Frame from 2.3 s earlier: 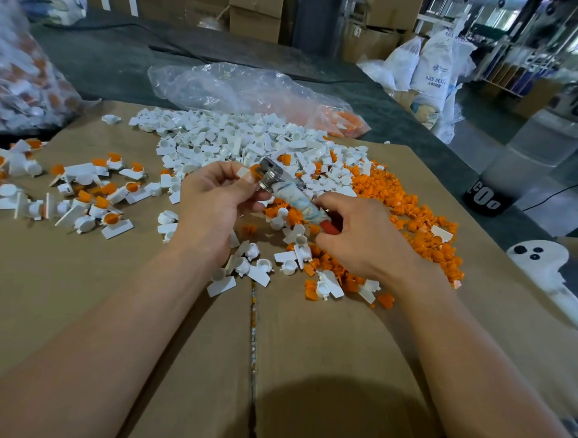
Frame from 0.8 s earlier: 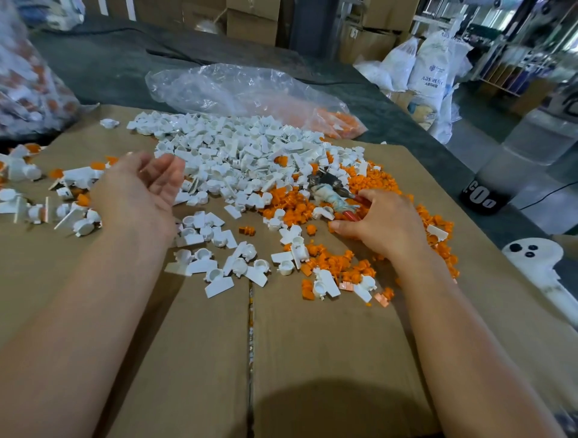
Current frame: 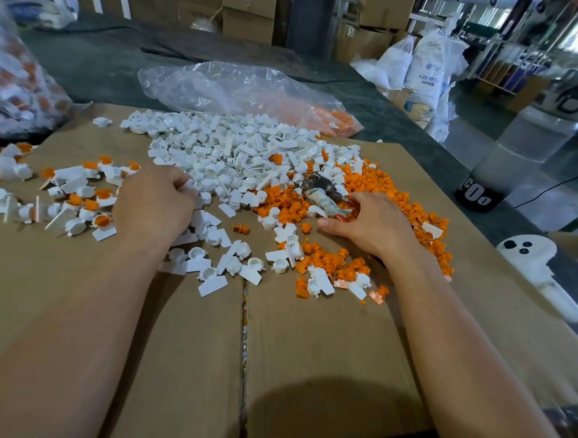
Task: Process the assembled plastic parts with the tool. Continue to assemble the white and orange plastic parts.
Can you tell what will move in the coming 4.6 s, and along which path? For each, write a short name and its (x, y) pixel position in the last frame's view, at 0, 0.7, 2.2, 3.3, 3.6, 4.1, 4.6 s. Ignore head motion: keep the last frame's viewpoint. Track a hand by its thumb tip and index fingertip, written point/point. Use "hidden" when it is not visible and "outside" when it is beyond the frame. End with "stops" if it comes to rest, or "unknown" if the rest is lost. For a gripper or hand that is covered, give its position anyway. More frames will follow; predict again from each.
pliers with taped red and black handles: (327, 201) (377, 214) stops
white plastic part: hidden (241, 187) (273, 203) (268, 201) stops
left hand: (188, 179)/(190, 179) (257, 198)/(251, 171) (281, 217)/(284, 189) (275, 209)/(273, 192) (280, 211)/(275, 197) (279, 210)/(272, 210) (275, 208)/(268, 206)
right hand: (315, 218)/(349, 194) (300, 224)/(294, 215) (287, 200)/(285, 196) (271, 212)/(273, 191) (272, 213)/(271, 191) (270, 221)/(274, 182) (280, 221)/(274, 179)

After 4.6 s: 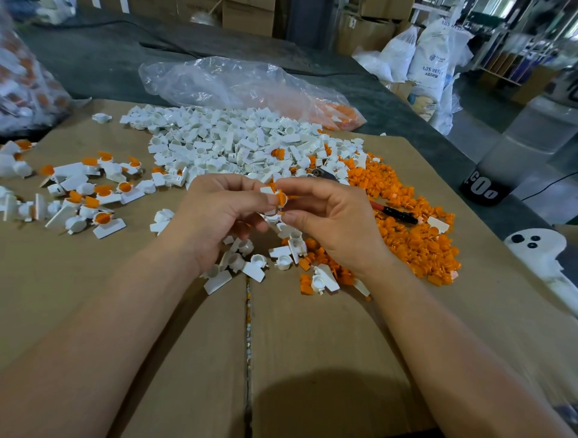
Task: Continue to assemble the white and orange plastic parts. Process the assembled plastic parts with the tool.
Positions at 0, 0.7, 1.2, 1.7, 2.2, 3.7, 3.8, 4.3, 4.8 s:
pliers with taped red and black handles: (383, 210) (383, 210) (383, 210) (383, 210) (383, 210) (304, 185) (304, 186) (304, 191) (301, 192)
white plastic part: (270, 193) (274, 197) (274, 198) (276, 206) (270, 196) (249, 163) (249, 164) (248, 165) (247, 168)
orange plastic cap: (282, 199) (285, 205) (287, 206) (286, 213) (280, 200) (259, 161) (261, 162) (260, 165) (259, 169)
left hand: (278, 203)/(271, 202) (286, 209)/(274, 207) (287, 211)/(277, 207) (278, 219)/(276, 217) (276, 206)/(271, 203) (258, 163)/(251, 163) (261, 165)/(252, 163) (266, 166)/(255, 165) (259, 171)/(253, 171)
right hand: (283, 217)/(276, 174) (276, 220)/(278, 175) (281, 217)/(281, 177) (281, 221)/(281, 191) (316, 200)/(339, 159) (321, 213)/(308, 183) (317, 214)/(308, 187) (316, 217)/(305, 205) (313, 221)/(314, 218)

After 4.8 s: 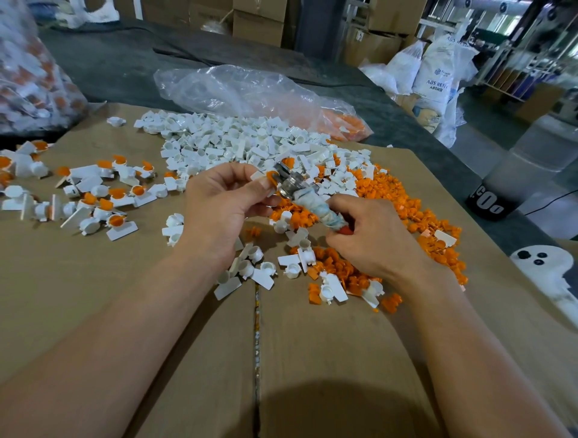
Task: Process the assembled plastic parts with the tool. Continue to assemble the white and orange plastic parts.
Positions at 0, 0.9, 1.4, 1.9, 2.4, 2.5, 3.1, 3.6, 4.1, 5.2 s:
pliers with taped red and black handles: (313, 202) (335, 180) (328, 207) (327, 211) (329, 211) (329, 211) (329, 211) (405, 225) stops
white plastic part: (260, 177) (281, 198) (289, 210) (267, 182) hidden hidden hidden hidden hidden hidden
orange plastic cap: (272, 178) (287, 191) (295, 205) (267, 174) hidden hidden hidden hidden hidden hidden
white plastic part: hidden hidden hidden hidden hidden hidden hidden (254, 186) (269, 194) (297, 218)
left hand: (272, 180)/(266, 180) (280, 192)/(282, 193) (287, 200)/(291, 200) (267, 184)/(264, 181) (154, 152)/(160, 151) (197, 169)/(199, 166) (218, 200)/(223, 195) (255, 184)/(260, 162) (271, 202)/(275, 185) (305, 238)/(308, 208)
right hand: (322, 230)/(324, 228) (330, 206)/(337, 196) (317, 226)/(345, 212) (314, 232)/(343, 202) (315, 230)/(342, 201) (314, 230)/(342, 201) (313, 226)/(344, 198) (328, 208)/(332, 212) (326, 239)/(316, 237) (306, 217)/(299, 214)

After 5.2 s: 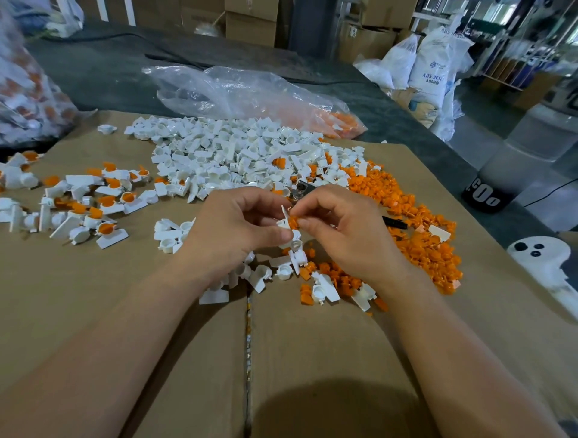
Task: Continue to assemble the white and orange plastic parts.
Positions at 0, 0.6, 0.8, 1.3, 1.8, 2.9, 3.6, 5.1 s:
white plastic part: (285, 219) (282, 219) (282, 213) (279, 214) (283, 206) (274, 210) stops
orange plastic cap: (294, 222) (289, 221) (289, 211) (284, 212) (291, 212) (286, 219) stops
left hand: (295, 238)/(296, 209) (295, 240)/(290, 210) (298, 232)/(286, 202) (295, 226)/(283, 200) (284, 208)/(281, 200) (285, 218)/(280, 214) (288, 231)/(283, 228) (284, 226)/(282, 223)
right hand: (295, 218)/(288, 215) (290, 221)/(283, 217) (288, 211)/(288, 203) (288, 220)/(286, 201) (283, 225)/(283, 199) (275, 239)/(277, 198) (281, 231)/(273, 209) (280, 231)/(276, 206)

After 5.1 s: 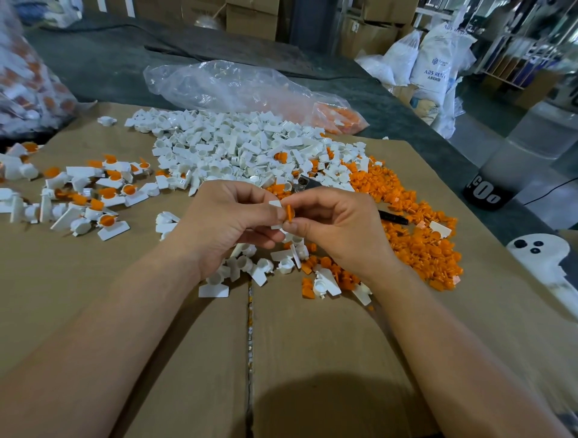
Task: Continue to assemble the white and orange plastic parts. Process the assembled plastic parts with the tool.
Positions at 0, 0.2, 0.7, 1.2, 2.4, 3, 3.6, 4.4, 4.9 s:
pliers with taped red and black handles: (391, 217) (391, 217) (323, 207) (325, 183) (299, 193) (295, 197) (291, 200) (291, 192) (327, 195)
white plastic part: (277, 207) (273, 202) (271, 199) (261, 188) (244, 171) (244, 177) (240, 182) (244, 179) hidden
orange plastic cap: (290, 213) (285, 207) (282, 201) (272, 188) (256, 170) (257, 179) (252, 184) (250, 174) hidden
left hand: (286, 219)/(284, 216) (281, 213)/(277, 207) (280, 207)/(275, 203) (271, 194)/(266, 191) (254, 173)/(252, 169) (254, 181)/(252, 177) (250, 186)/(248, 183) (252, 185)/(246, 183) (135, 155)/(146, 155)
right hand: (282, 225)/(279, 200) (304, 201)/(307, 177) (322, 237)/(347, 192) (337, 211)/(343, 165) (307, 221)/(303, 187) (299, 224)/(296, 210) (298, 226)/(298, 222) (293, 217)/(301, 200) (316, 216)/(345, 184)

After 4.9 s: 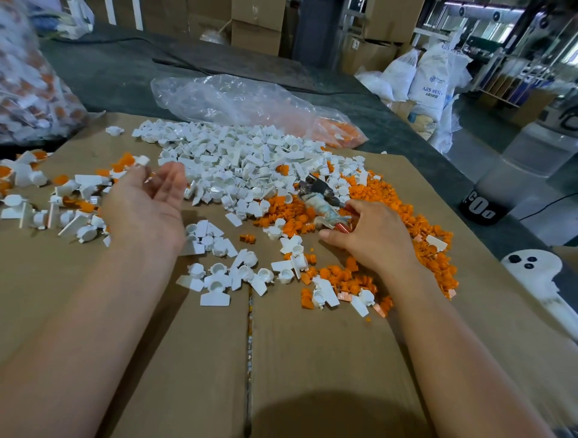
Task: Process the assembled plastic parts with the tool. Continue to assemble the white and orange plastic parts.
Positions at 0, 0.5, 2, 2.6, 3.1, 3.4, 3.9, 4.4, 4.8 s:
pliers with taped red and black handles: (327, 209) (323, 214) (383, 230) stops
white plastic part: hidden hidden (237, 220) (260, 208) (271, 216) (274, 218) (284, 208) (271, 204) (275, 209)
orange plastic cap: hidden hidden hidden hidden (305, 212) (291, 211) (293, 208) (287, 213) (286, 213)
left hand: (143, 166)/(154, 166) (185, 193)/(185, 173) (242, 217)/(244, 207) (260, 206)/(265, 194) (268, 222)/(273, 208) (274, 223)/(277, 213) (276, 203)/(288, 194) (276, 215)/(270, 212) (281, 219)/(280, 207)
right hand: (316, 228)/(345, 197) (313, 236)/(343, 200) (324, 201)/(330, 193) (295, 225)/(291, 223) (306, 210)/(294, 199) (290, 209)/(290, 202) (292, 209)/(292, 204) (285, 213)/(287, 208) (285, 212)/(287, 212)

